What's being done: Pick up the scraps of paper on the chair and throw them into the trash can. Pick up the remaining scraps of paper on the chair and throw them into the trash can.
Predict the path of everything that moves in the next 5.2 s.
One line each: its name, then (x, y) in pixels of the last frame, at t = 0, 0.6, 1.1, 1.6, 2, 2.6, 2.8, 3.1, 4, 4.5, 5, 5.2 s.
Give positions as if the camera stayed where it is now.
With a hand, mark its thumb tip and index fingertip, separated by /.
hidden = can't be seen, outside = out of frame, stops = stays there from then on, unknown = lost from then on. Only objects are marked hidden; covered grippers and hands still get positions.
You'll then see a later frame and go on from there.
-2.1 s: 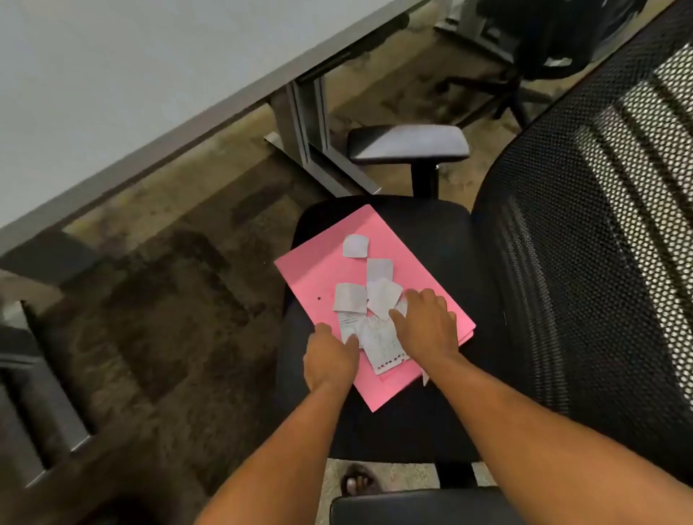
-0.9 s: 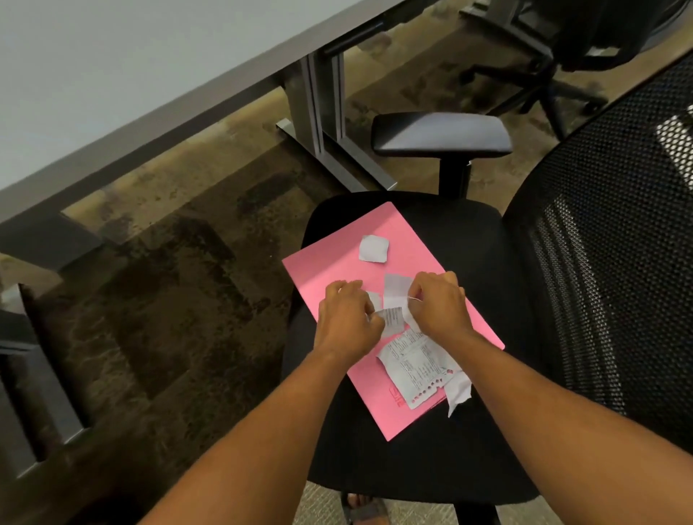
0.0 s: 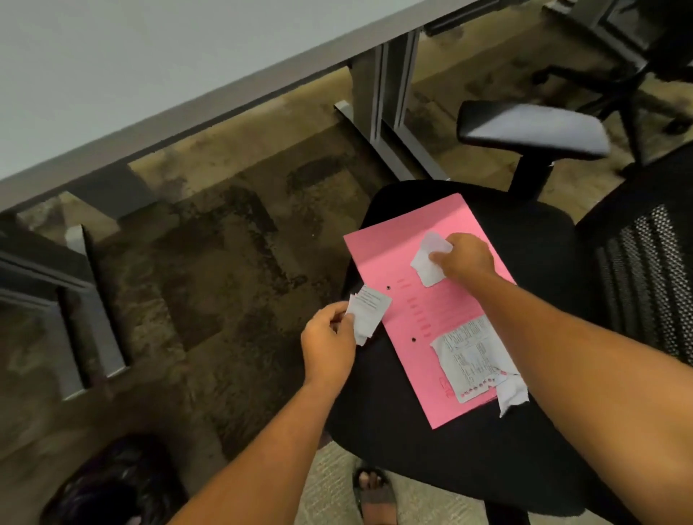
small printed paper scraps: (368, 311) (283, 325) (161, 411) (95, 524) outside stops
white square paper scraps: (430, 259) (322, 287) (214, 371) (139, 481) (135, 507) stops
small crumpled paper scrap: (511, 392) (511, 392) (511, 392) (511, 392) (511, 392) (511, 392) (511, 392) (511, 392) (511, 392) (494, 386) (413, 319) (374, 320)
large torn printed paper: (472, 356) (472, 356) (472, 356) (472, 356) (472, 356) (472, 356) (472, 356) (472, 356) (472, 356) (479, 339) (515, 295) (459, 293)
left hand: (346, 314)/(346, 303) (239, 344)/(241, 333) (81, 463)/(87, 450) outside outside (43, 509)/(52, 498) (77, 461)/(85, 449) (195, 376)/(200, 364) (533, 433)/(497, 377) (501, 381)/(488, 385) (399, 324)/(404, 331) (360, 327)/(365, 334)
right hand: (434, 254)/(443, 254) (307, 291)/(322, 292) (163, 394)/(179, 393) (71, 524)/(87, 524) outside/(100, 508) (101, 457)/(124, 437) (142, 407)/(159, 395) (257, 333)/(270, 325) (502, 346)/(522, 320) (497, 350)/(510, 345) (540, 309)/(537, 303) (483, 304)/(483, 298)

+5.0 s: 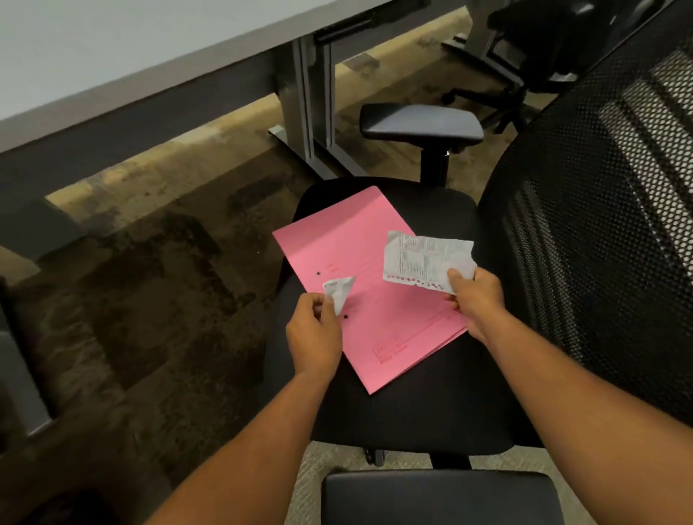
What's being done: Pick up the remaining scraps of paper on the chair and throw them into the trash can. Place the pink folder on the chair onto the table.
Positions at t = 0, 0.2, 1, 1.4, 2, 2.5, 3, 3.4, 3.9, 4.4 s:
small crumpled paper scrap: (338, 291) (301, 297) outside outside hidden hidden hidden hidden hidden hidden
large torn printed paper: (428, 262) (381, 266) (127, 399) outside outside outside outside outside hidden hidden
left hand: (326, 299)/(331, 304) (288, 306)/(294, 311) outside outside outside outside outside/(26, 520) (191, 388)/(198, 379) (330, 326)/(325, 325) (327, 321)/(328, 320)
right hand: (450, 271)/(448, 267) (401, 272)/(402, 269) (110, 402)/(127, 392) outside outside outside (83, 429)/(96, 418) (236, 306)/(241, 300) (388, 263)/(396, 253) (426, 268)/(438, 274)

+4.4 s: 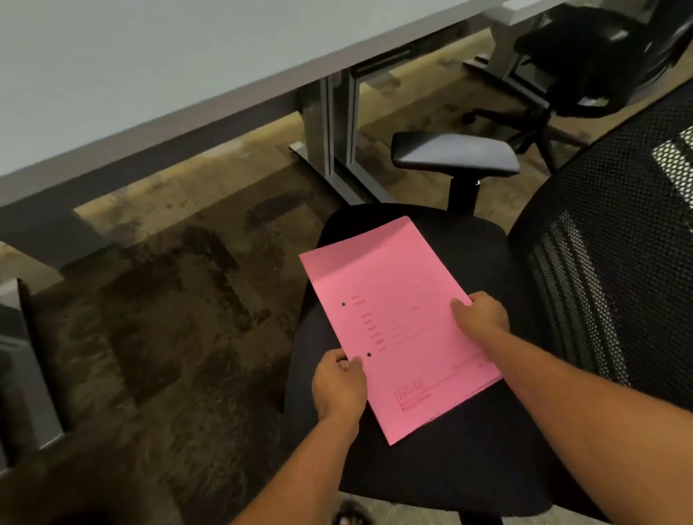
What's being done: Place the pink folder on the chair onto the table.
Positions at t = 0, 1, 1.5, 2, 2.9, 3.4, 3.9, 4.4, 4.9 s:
pink folder: (400, 325) (285, 170) (21, 3) outside outside outside outside outside outside
left hand: (353, 356)/(354, 355) (140, 210)/(134, 199) outside outside outside outside outside outside outside
right hand: (456, 302)/(468, 307) (404, 136)/(386, 147) outside outside outside outside outside outside outside

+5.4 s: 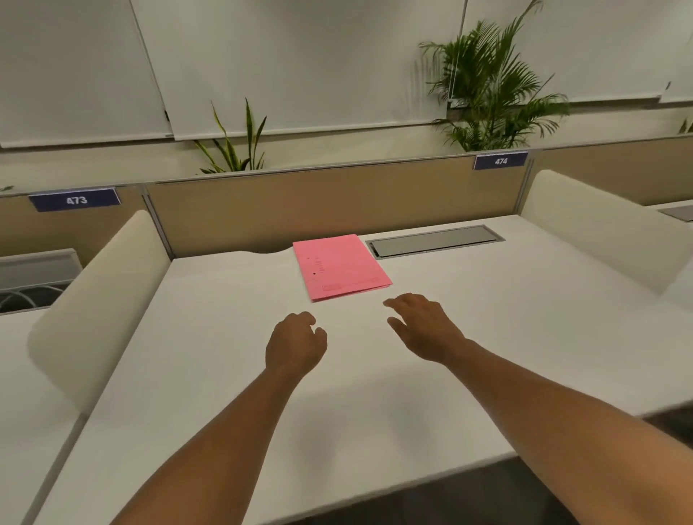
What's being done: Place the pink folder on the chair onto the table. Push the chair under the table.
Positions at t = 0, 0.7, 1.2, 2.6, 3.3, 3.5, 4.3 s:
left hand: (315, 326)/(312, 317) (535, 427)/(517, 402) outside unknown
right hand: (393, 319)/(387, 302) (641, 463)/(605, 415) outside unknown

